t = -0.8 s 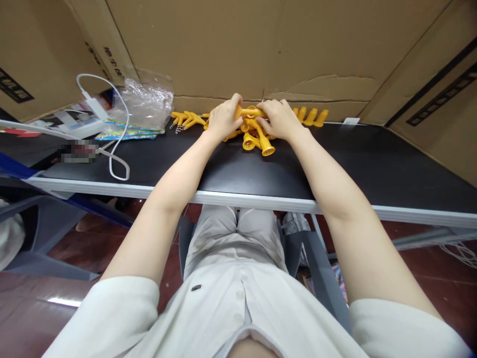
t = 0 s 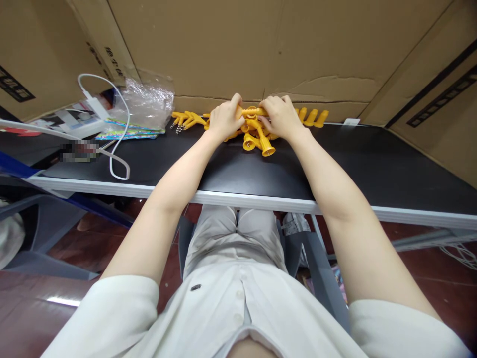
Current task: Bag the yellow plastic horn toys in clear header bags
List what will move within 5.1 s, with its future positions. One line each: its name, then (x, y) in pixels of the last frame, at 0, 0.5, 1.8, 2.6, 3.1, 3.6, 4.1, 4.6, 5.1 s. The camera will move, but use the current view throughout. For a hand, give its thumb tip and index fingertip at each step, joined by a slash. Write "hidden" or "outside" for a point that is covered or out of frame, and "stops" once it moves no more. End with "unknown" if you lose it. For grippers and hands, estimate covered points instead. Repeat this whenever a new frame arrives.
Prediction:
yellow corkscrew T-handle: (239, 110) (240, 112) (220, 99) (217, 97) (215, 98) (193, 98) (187, 114) stops
left hand: (237, 119)/(242, 105) (237, 120)/(242, 105) (225, 111)/(230, 99) (224, 107)/(225, 99) (219, 110)/(221, 102) (208, 101)/(201, 97) (202, 130)/(197, 116) (200, 122)/(193, 118) (198, 128)/(196, 115)

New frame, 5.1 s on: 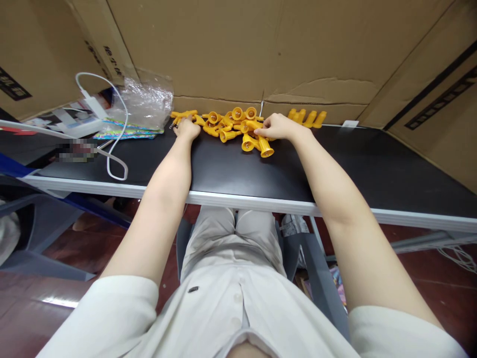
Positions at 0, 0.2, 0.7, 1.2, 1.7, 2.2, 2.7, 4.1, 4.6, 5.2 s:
yellow corkscrew T-handle: (253, 125) (254, 126) (265, 106) (264, 108) (265, 112) (266, 111) (260, 103) (240, 113) stops
yellow horn-shaped plastic sleeve: (265, 148) (271, 147) (275, 107) (274, 109) (276, 113) (276, 112) (271, 113) (259, 115) stops
left hand: (197, 128)/(195, 115) (195, 130)/(196, 118) (192, 128)/(193, 122) (194, 130)/(183, 116) (195, 117)/(187, 126) (201, 114)/(189, 127) (235, 106)/(242, 80) (238, 116)/(245, 108) stops
right hand: (251, 135)/(263, 136) (254, 134)/(262, 135) (263, 111)/(268, 118) (262, 112)/(267, 117) (265, 117)/(269, 120) (264, 115)/(269, 119) (264, 113)/(266, 111) (254, 119)/(254, 111) (255, 118)/(252, 114) (255, 117)/(252, 109)

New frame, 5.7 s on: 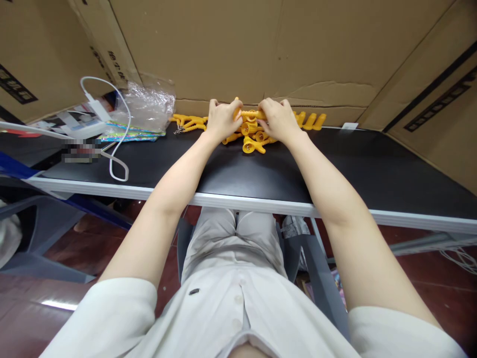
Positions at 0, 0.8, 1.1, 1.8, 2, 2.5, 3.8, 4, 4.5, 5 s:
yellow corkscrew T-handle: (240, 113) (238, 108) (234, 109) (179, 106) (182, 114) (179, 114) hidden hidden hidden hidden
yellow horn-shaped plastic sleeve: (260, 114) (260, 113) (266, 111) (271, 115) (278, 114) (310, 117) (311, 122) hidden hidden hidden
left hand: (236, 117)/(242, 109) (236, 116)/(243, 108) (234, 117)/(238, 109) (200, 120)/(192, 105) (203, 129)/(193, 112) (193, 121)/(191, 111) (193, 127)/(191, 120) (193, 130)/(192, 120) (208, 115)/(212, 100) (259, 145)/(259, 130)
right hand: (256, 117)/(254, 111) (258, 115)/(255, 111) (262, 112)/(260, 107) (268, 119)/(265, 111) (272, 115)/(273, 110) (304, 115)/(307, 114) (298, 136)/(298, 135) unknown

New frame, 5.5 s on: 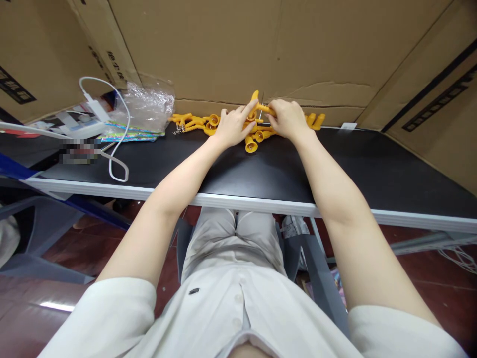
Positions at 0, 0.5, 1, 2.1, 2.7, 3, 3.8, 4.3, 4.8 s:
yellow corkscrew T-handle: (253, 103) (244, 114) (243, 114) (242, 115) (244, 117) (242, 117) (243, 113) (242, 115) (190, 101)
yellow horn-shaped plastic sleeve: (268, 111) (259, 116) (260, 114) (259, 114) (260, 114) (259, 114) (259, 110) (260, 114) (294, 107)
left hand: (252, 124)/(258, 105) (241, 119)/(247, 108) (241, 118)/(246, 110) (244, 114)/(243, 114) (243, 113)/(241, 119) (244, 115)/(242, 118) (240, 116)/(244, 116) (236, 118)/(242, 116) (204, 113)/(201, 102)
right hand: (266, 115)/(263, 112) (258, 118)/(252, 117) (257, 117)/(252, 109) (253, 114)/(253, 111) (257, 114)/(254, 109) (257, 118)/(254, 113) (262, 105)/(256, 105) (257, 116)/(253, 110) (288, 99)/(291, 103)

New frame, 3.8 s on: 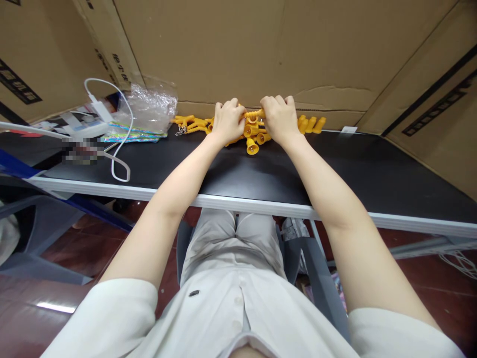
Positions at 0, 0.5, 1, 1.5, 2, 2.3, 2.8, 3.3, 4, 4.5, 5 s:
yellow corkscrew T-handle: (244, 115) (244, 117) (193, 103) (184, 118) stops
yellow horn-shaped plastic sleeve: (261, 113) (262, 117) (296, 110) (321, 123) (318, 128) (317, 128) stops
left hand: (242, 119)/(246, 119) (238, 121)/(244, 118) (206, 115)/(203, 104) (198, 129)/(193, 118) (196, 128)/(193, 120) (197, 126)/(195, 123) (200, 127)/(194, 121) (194, 131)/(191, 117) (132, 117)/(105, 107) (139, 112)/(111, 116) (181, 93)/(174, 77)
right hand: (264, 108)/(258, 108) (259, 119)/(255, 113) (289, 103)/(292, 107) (314, 124)/(317, 124) (314, 131)/(317, 128) (313, 134)/(310, 133) (310, 139)/(307, 136) (312, 138)/(309, 138) (311, 139)/(308, 138) (311, 139)/(308, 139) (306, 142)/(303, 142)

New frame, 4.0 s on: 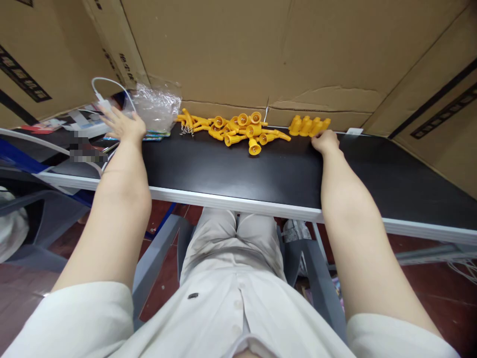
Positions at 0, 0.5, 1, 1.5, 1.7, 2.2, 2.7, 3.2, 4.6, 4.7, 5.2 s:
yellow corkscrew T-handle: hidden hidden hidden hidden hidden (253, 130) (260, 123) (251, 103) (247, 125) stops
yellow horn-shaped plastic sleeve: hidden hidden hidden hidden hidden hidden (278, 116) (265, 125) stops
left hand: (136, 115)/(111, 106) (143, 111)/(116, 114) (184, 92)/(177, 76) (246, 125)/(249, 115) (249, 131)/(252, 119) (252, 138)/(256, 128) (264, 131)/(265, 121) (252, 119)/(260, 103) (244, 132)/(251, 120) (244, 131)/(252, 117) (244, 131)/(253, 116)
right hand: (314, 139)/(312, 139) (315, 139)/(311, 139) (309, 142)/(306, 143) (307, 144)/(310, 140) (294, 132)/(292, 130) (257, 136)/(256, 132) (259, 108)/(258, 119) (252, 111)/(257, 110) (259, 129)/(260, 122) (258, 129)/(260, 121) (260, 128)/(262, 128)

